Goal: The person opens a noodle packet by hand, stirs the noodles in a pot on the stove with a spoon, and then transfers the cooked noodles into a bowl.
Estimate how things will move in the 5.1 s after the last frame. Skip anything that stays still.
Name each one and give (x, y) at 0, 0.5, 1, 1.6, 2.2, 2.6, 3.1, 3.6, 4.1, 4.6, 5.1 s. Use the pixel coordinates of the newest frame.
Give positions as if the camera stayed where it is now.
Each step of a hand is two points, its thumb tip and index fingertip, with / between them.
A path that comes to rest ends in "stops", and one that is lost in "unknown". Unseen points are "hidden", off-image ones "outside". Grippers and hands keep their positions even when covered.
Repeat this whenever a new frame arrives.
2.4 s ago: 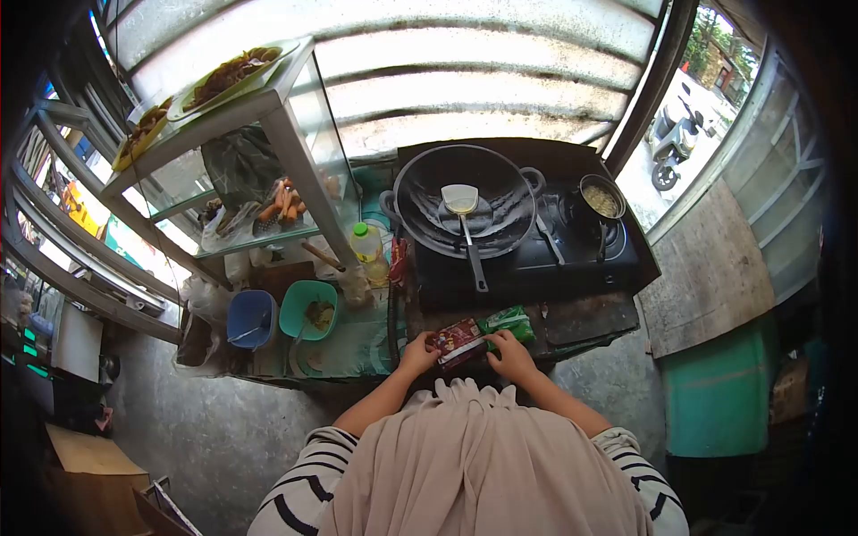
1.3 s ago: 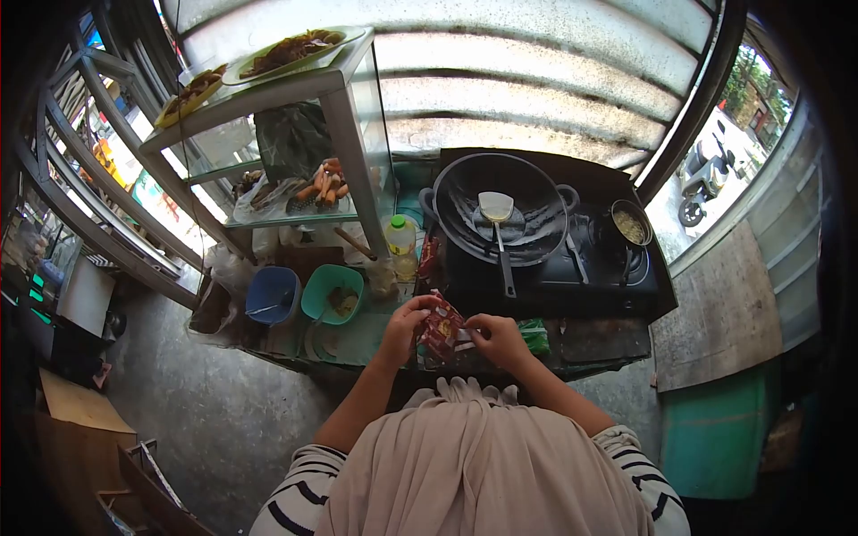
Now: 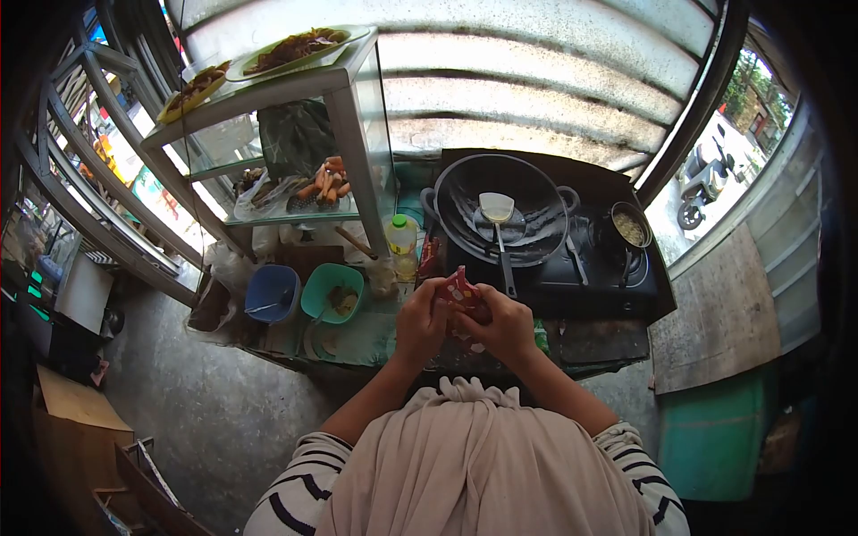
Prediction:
red noodle packet: (460, 297) (458, 307) (453, 306) (459, 333) (461, 343) (469, 344) (462, 339) (453, 338) (452, 348) (447, 333) (461, 310)
left hand: (446, 296)/(445, 284) (434, 297)/(435, 299) (444, 303)/(456, 292) (452, 314)/(461, 317) (440, 311)/(457, 315) (475, 333)/(473, 319) (472, 335)/(466, 321) (460, 331)/(456, 320) (460, 346)/(455, 332) (446, 330)/(444, 310) (471, 341)/(463, 308)
right hand: (461, 316)/(477, 288) (463, 319)/(477, 296) (458, 317)/(475, 287) (469, 315)/(472, 308) (482, 313)/(483, 312) (493, 314)/(496, 313) (488, 320)/(487, 311) (485, 323)/(483, 319) (482, 338)/(470, 334) (485, 314)/(477, 317) (501, 297)/(495, 287)

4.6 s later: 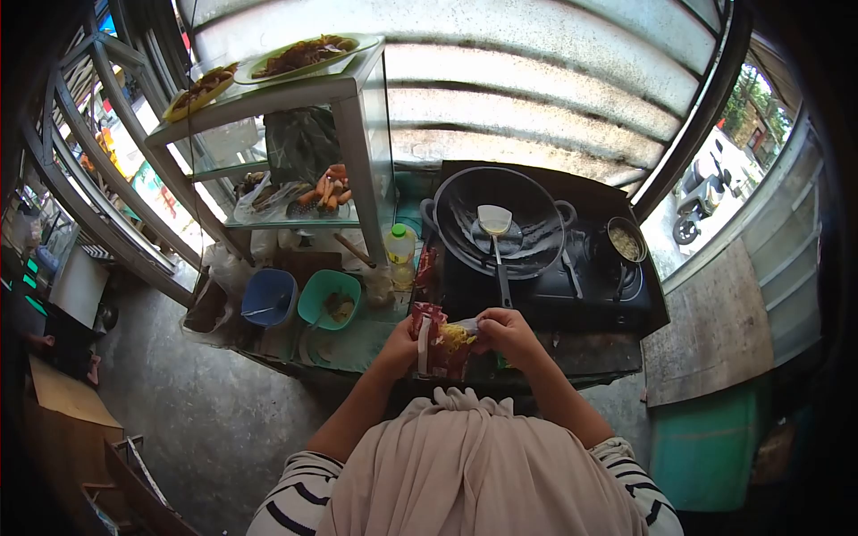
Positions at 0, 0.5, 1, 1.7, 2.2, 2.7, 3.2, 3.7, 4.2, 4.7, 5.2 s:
red noodle packet: (444, 343) (458, 320) (453, 311) (453, 341) (452, 315) (443, 339) (449, 346) (463, 363) (457, 357) (445, 356) (452, 345)
left hand: (443, 339)/(441, 320) (468, 351)/(460, 318) (434, 318)/(444, 310) (448, 367)/(444, 323) (407, 319)/(416, 305) (459, 364)/(439, 314) (454, 374)/(450, 337) (459, 386)/(459, 351) (460, 382)/(458, 347) (456, 362)/(445, 349) (455, 336)/(436, 320)
right hand: (481, 325)/(474, 328) (498, 309)/(493, 299) (478, 357)/(467, 344) (480, 357)/(477, 339) (484, 346)/(485, 330) (466, 362)/(469, 339) (478, 354)/(472, 346) (486, 371)/(474, 362) (481, 362)/(474, 353) (549, 374)/(542, 369) (595, 329)/(589, 326)

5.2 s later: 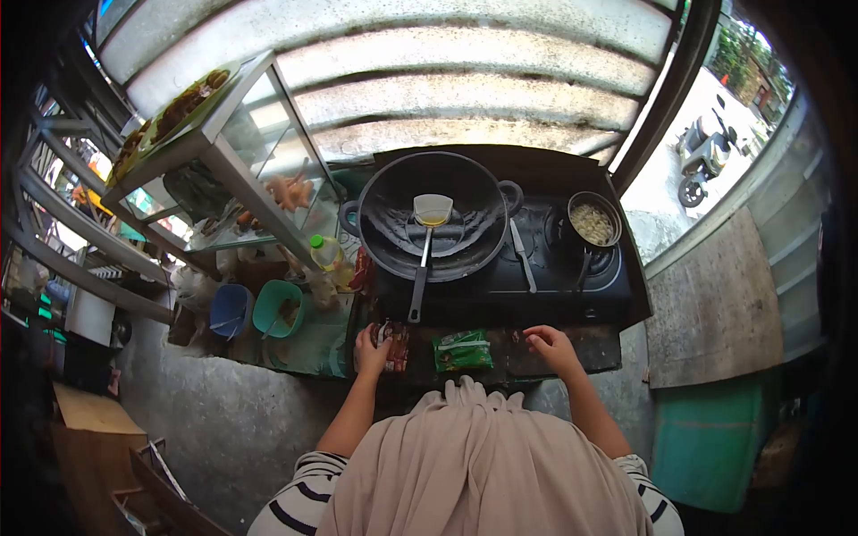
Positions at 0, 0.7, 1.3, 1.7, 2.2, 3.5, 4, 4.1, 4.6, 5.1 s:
metal spoon: hidden hidden hidden (205, 316) (477, 275) (622, 216) (614, 227) (613, 226) (618, 239) (624, 232)
left hand: (387, 341)/(368, 325) (237, 353)/(242, 355) (228, 336)/(233, 342) (201, 329)/(204, 336) (430, 305)/(433, 309) (558, 298)/(557, 299) (545, 305)/(544, 307) (529, 309)/(527, 310) (481, 348)/(468, 335) (493, 353)/(478, 338)
right hand: (531, 339)/(526, 334) (461, 355)/(456, 353) (448, 386)/(445, 382) (449, 382)/(446, 377) (503, 350)/(492, 344) (636, 206)/(634, 208) (638, 226)/(629, 226) (640, 231)/(632, 230) (637, 234)/(630, 233) (646, 231)/(640, 226)

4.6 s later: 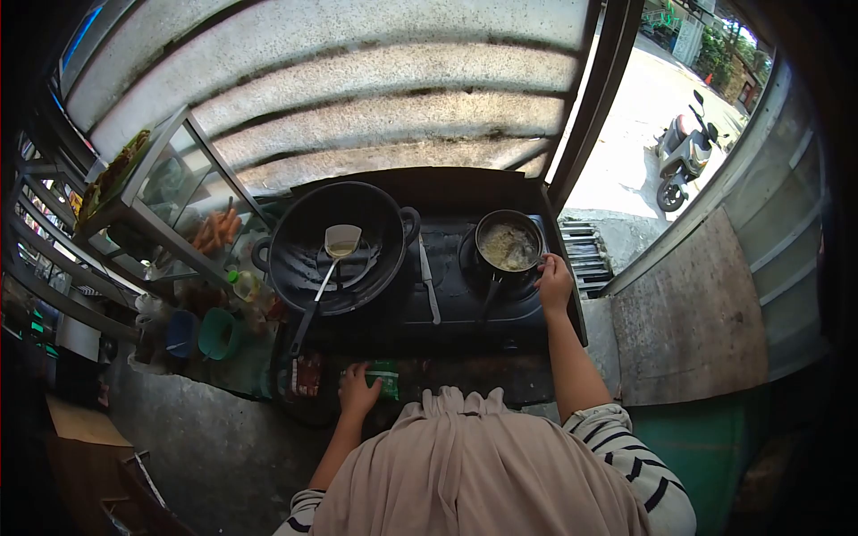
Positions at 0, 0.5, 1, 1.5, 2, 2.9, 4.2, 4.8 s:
metal spoon: (531, 264) (536, 255) (530, 259) (540, 233) (526, 258) (541, 236) (539, 239) (530, 257)
left hand: (377, 380)/(366, 366) (389, 385)/(378, 369) (393, 379)/(384, 362) (389, 381)/(379, 363) (384, 383)/(374, 366) (373, 366)/(367, 350) (372, 377)/(369, 376) (371, 375)/(368, 374)
right hand: (553, 257)/(547, 256) (565, 252)/(559, 247) (554, 254)/(545, 254) (567, 239)/(557, 236) (552, 251)/(543, 253) (554, 241)/(552, 235) (551, 242)/(549, 235) (548, 249)/(548, 263)

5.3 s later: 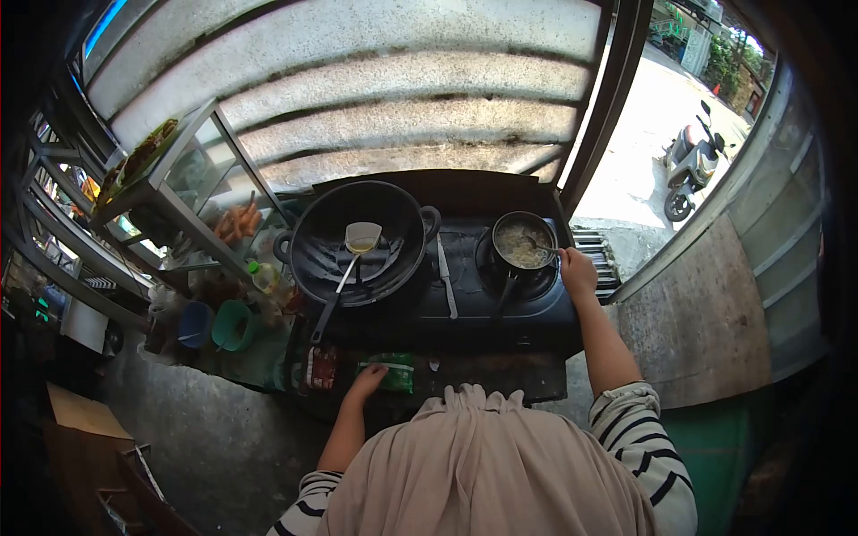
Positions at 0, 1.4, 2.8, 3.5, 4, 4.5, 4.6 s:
metal spoon: (544, 248) (557, 226) (539, 254) (552, 237) (548, 237) (545, 250) (544, 251)
right hand: (563, 250)/(568, 260) (591, 226)/(587, 244) (555, 248)/(559, 258) (574, 236)/(573, 249) (568, 233)/(573, 243) (560, 244)/(566, 254) (558, 246)/(563, 256)

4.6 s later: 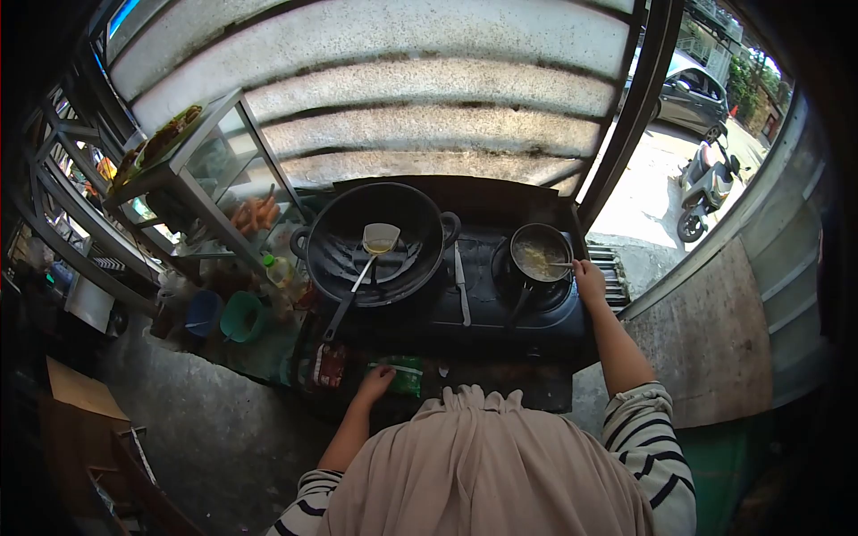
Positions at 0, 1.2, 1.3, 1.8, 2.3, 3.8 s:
metal spoon: (560, 264) (576, 253) (577, 241) (567, 233) (557, 257) (558, 269)
left hand: (394, 370)/(392, 369) (394, 369)/(391, 368) (395, 370)/(391, 368) (394, 369)/(391, 368) (393, 369)/(390, 368) (370, 357)/(373, 357)
right hand: (575, 260)/(578, 270) (597, 246)/(601, 259) (594, 242)/(600, 253) (573, 237)/(586, 242) (571, 251)/(577, 261) (572, 262)/(578, 273)

